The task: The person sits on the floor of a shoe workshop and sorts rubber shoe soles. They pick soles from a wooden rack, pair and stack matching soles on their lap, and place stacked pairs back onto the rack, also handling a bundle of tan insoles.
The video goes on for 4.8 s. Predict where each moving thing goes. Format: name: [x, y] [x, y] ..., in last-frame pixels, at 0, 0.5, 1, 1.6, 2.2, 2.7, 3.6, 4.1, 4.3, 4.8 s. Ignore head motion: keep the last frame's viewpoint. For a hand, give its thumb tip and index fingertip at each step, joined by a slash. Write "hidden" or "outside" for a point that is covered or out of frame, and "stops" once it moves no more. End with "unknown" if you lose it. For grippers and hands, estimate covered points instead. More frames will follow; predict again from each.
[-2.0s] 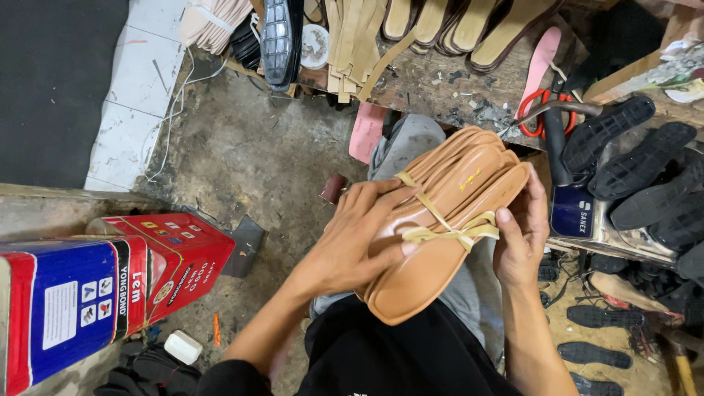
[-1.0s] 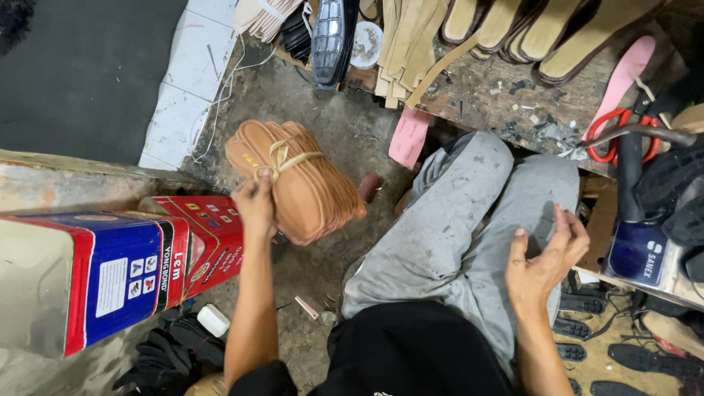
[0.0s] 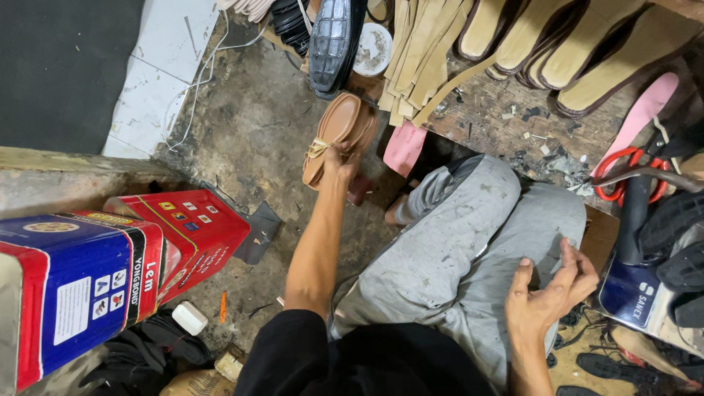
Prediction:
tied bundle of tan insoles: [339, 139] [356, 140] [360, 149] stops
stack of black rubber soles: [336, 40] [336, 40] [336, 40] [336, 40] [336, 40] [350, 2] [347, 2] outside outside [349, 2]
left hand: [348, 138]/[352, 132] [365, 151]/[371, 149] [399, 198]/[405, 184] [424, 252]/[416, 214] [347, 67]/[323, 36] [352, 22]/outside [351, 35]/outside [353, 17]/outside [352, 26]/outside [349, 29]/outside
right hand: [526, 263]/[565, 245] [522, 262]/[561, 244] [502, 266]/[536, 247] [525, 258]/[584, 234] [502, 243]/[560, 219] [505, 242]/[564, 219] [504, 242]/[558, 218] stops

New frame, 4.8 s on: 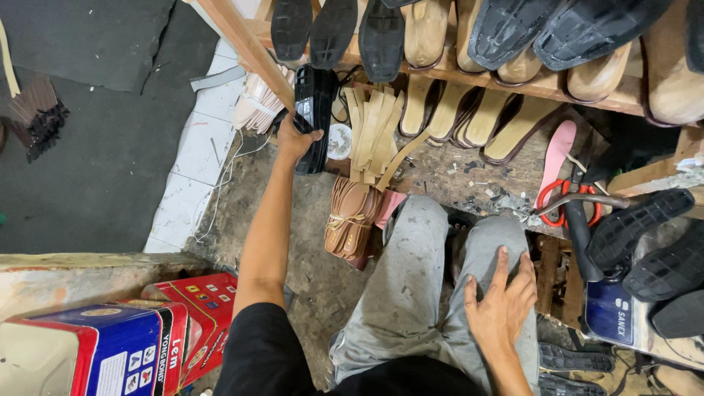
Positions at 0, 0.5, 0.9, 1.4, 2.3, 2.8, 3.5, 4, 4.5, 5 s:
stack of black rubber soles: [313, 118] [316, 117] [316, 117] [317, 113] [317, 103] [321, 112] [318, 122] [323, 123] [355, 209] [439, 278]
left hand: [323, 132]/[295, 109] [321, 131]/[298, 108] [322, 127]/[294, 109] [320, 116]/[290, 98] [321, 93]/[289, 83] [332, 109]/[300, 97] [317, 101]/[305, 105] [330, 110]/[313, 113] [363, 220]/[342, 180] [465, 300]/[469, 235]
right hand: [471, 278]/[506, 248] [471, 278]/[506, 248] [470, 279]/[506, 248] [470, 278]/[506, 248] [470, 278]/[503, 248] [469, 279]/[503, 248] [469, 278]/[505, 247] [469, 278]/[503, 248] [477, 280]/[517, 253] [614, 307]/[610, 249]

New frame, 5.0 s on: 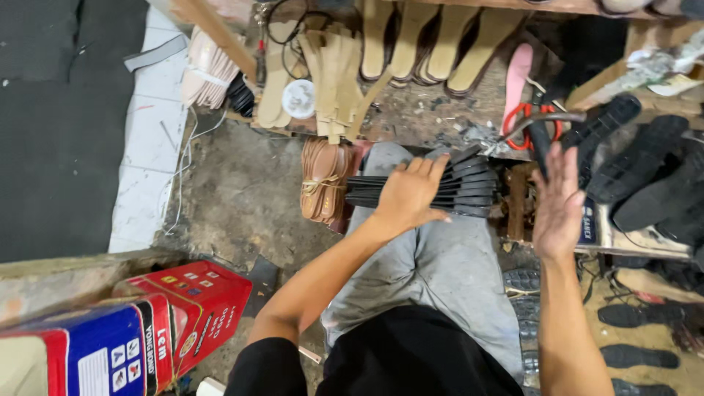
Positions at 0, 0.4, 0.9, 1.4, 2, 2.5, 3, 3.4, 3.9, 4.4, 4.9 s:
stack of black rubber soles: [424, 189] [430, 188] [432, 191] [430, 193] [429, 193] [398, 202] [418, 219] [430, 216] [319, 216] [253, 207] [236, 83]
left hand: [448, 223]/[445, 159] [457, 224]/[454, 156] [458, 224]/[465, 154] [407, 214]/[409, 159] [391, 206]/[380, 159] [382, 186]/[395, 173] [410, 209]/[394, 176] [429, 260]/[406, 199] [311, 234]/[325, 215] [232, 227]/[250, 198] [221, 97]/[242, 87]
right hand: [584, 195]/[575, 148] [549, 172]/[523, 131] [532, 165]/[521, 125] [460, 223]/[470, 154] [464, 225]/[474, 158] [407, 246]/[435, 197] [419, 219]/[419, 197] [438, 207]/[433, 184] [559, 306]/[478, 302] outside [471, 204]/[481, 182]

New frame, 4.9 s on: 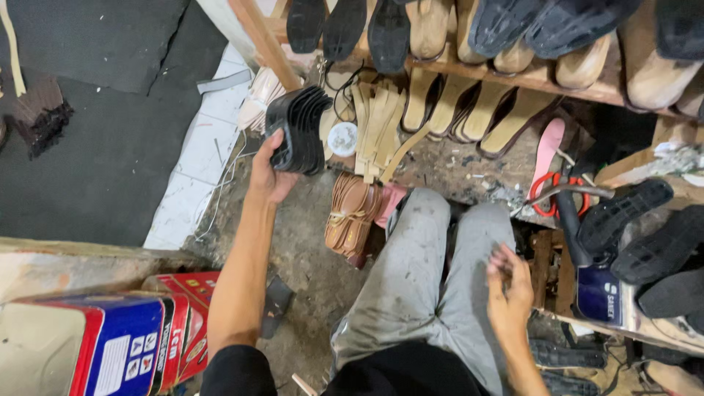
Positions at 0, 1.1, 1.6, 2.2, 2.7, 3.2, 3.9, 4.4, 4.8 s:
stack of black rubber soles: [297, 130] [320, 103] stops
black rubber sole: [306, 22] [306, 22] [306, 22] [306, 22] [306, 22] [306, 22] outside outside outside
black rubber sole: [344, 26] [344, 26] [344, 26] [344, 26] [344, 26] [344, 26] [344, 26] [344, 26] outside
black rubber sole: hidden hidden outside outside outside outside [391, 15] stops
left hand: [278, 135]/[297, 129] [295, 106]/[299, 109] [399, 242]/[387, 220] [412, 218]/[405, 189] outside outside outside outside outside
right hand: [491, 264]/[502, 244] [497, 261]/[501, 246] [517, 234]/[522, 217] [523, 206]/[529, 184] [471, 232]/[471, 215] stops

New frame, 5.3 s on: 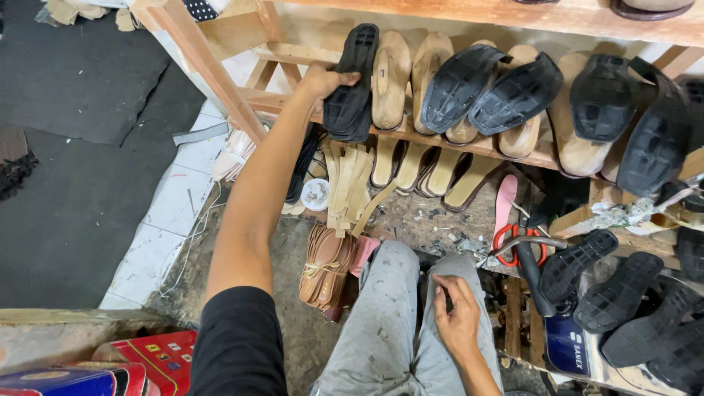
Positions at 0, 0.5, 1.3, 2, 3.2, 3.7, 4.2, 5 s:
black rubber sole: [351, 82] [364, 256] [367, 286] [375, 270] [375, 277] [389, 311] [394, 303] [392, 304]
black rubber sole: [458, 87] [458, 87] [465, 74] [377, 270] hidden hidden hidden hidden
black rubber sole: [516, 95] [516, 95] [516, 95] [516, 95] [371, 276] hidden hidden hidden
black rubber sole: [602, 98] [602, 98] [602, 98] [602, 98] [602, 98] [570, 108] [496, 188] [393, 300]
left hand: [359, 74]/[355, 74] [349, 241]/[363, 242] [355, 283]/[365, 267] [369, 270]/[382, 259] [360, 262]/[376, 245] [378, 293]/[393, 291] [386, 290]/[396, 283] [374, 285]/[394, 282]
right hand: [440, 290]/[436, 277] [491, 200]/[497, 183] [454, 98]/[476, 51] [392, 306]/[399, 260] [394, 309]/[390, 268] [572, 88]/[604, 60] unknown

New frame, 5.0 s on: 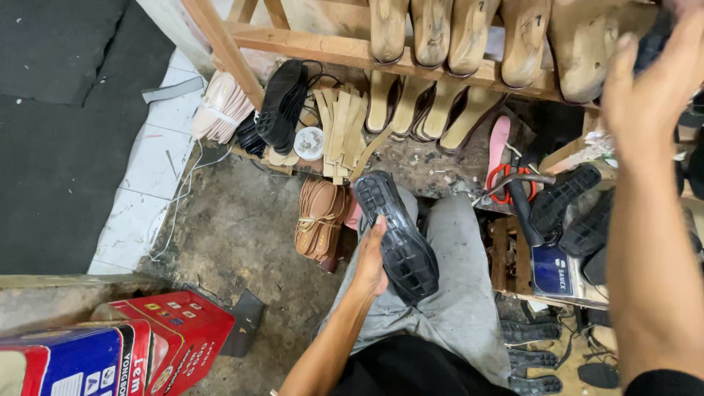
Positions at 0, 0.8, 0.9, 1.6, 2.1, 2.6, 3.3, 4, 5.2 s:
black rubber sole: [396, 236] [403, 225] [397, 224] [447, 241] [436, 238] [430, 244] [398, 223] [274, 30] outside
black rubber sole: [656, 42] [430, 164] [392, 218] hidden hidden hidden hidden hidden hidden
left hand: [378, 220]/[396, 217] [375, 210]/[399, 196] [387, 211]/[404, 199] [447, 265]/[460, 222] [425, 256]/[437, 214] [408, 254]/[414, 221] [377, 234]/[386, 222] [260, 4]/[283, 15] [249, 151]/[254, 130]
right hand: [628, 60]/[651, 27] [440, 203]/[451, 160] [407, 233]/[422, 185] [512, 236]/[506, 206] [451, 268]/[465, 211] [447, 272]/[455, 217] [403, 256]/[418, 222] [444, 248]/[460, 220] [450, 243]/[452, 225]

